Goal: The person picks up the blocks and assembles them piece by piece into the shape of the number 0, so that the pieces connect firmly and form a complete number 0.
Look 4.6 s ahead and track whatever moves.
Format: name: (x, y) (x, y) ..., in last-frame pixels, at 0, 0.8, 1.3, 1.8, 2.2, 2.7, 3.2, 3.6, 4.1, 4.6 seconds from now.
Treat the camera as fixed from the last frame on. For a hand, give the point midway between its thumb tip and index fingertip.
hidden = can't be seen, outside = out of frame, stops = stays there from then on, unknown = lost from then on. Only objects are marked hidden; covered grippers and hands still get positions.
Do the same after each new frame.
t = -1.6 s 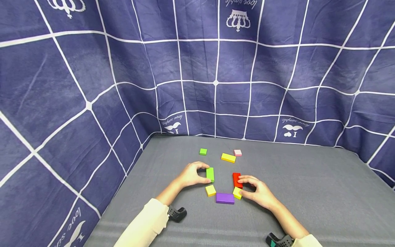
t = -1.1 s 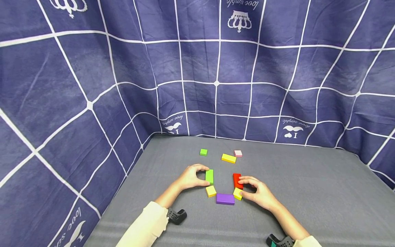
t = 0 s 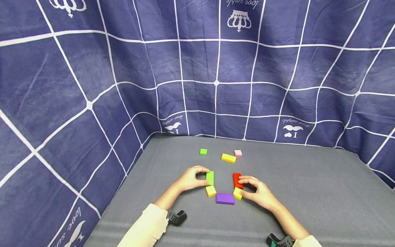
left hand: (207, 179) (211, 187) stops
right hand: (238, 191) (238, 191) (238, 190) (240, 185) (240, 174) (240, 162) (241, 156) (241, 154) (238, 153) (238, 157)

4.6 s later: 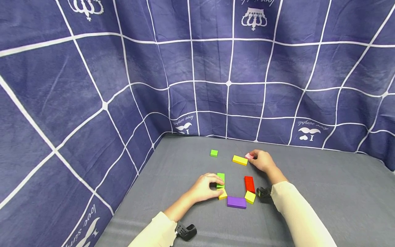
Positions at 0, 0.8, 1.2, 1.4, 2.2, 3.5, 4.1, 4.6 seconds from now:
small pink block: (249, 156) (253, 159) (252, 161) (251, 163) (249, 170) (244, 172) stops
right hand: (250, 159) (254, 162) (253, 165) (252, 167) (250, 173) (246, 174) stops

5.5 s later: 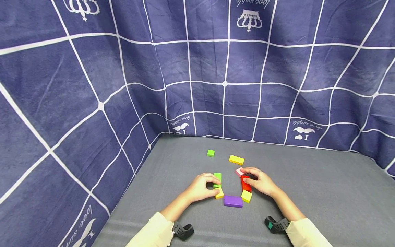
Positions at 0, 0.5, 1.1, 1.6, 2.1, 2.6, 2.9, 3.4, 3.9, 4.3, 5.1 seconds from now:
small green block: (210, 153) (210, 153) (210, 153) (210, 153) (212, 154) (211, 153) (211, 154) (214, 159) (218, 163) (220, 166) (221, 169)
left hand: (218, 191) (218, 190) (219, 188) (216, 169) (213, 156) (210, 155) (210, 155) (213, 160) (216, 164) (218, 166) (219, 171)

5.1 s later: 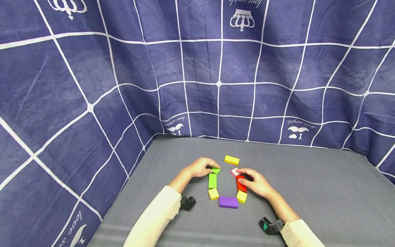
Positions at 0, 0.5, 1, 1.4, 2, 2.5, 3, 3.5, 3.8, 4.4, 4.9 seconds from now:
long yellow block: (232, 160) (232, 160) (232, 160) (232, 160) (232, 160) (232, 160) (231, 160) (232, 160) (232, 160) (227, 164) (225, 165)
right hand: (237, 178) (237, 178) (238, 178) (238, 178) (240, 172) (236, 162) (233, 161) (232, 163) (232, 162) (228, 165) (226, 167)

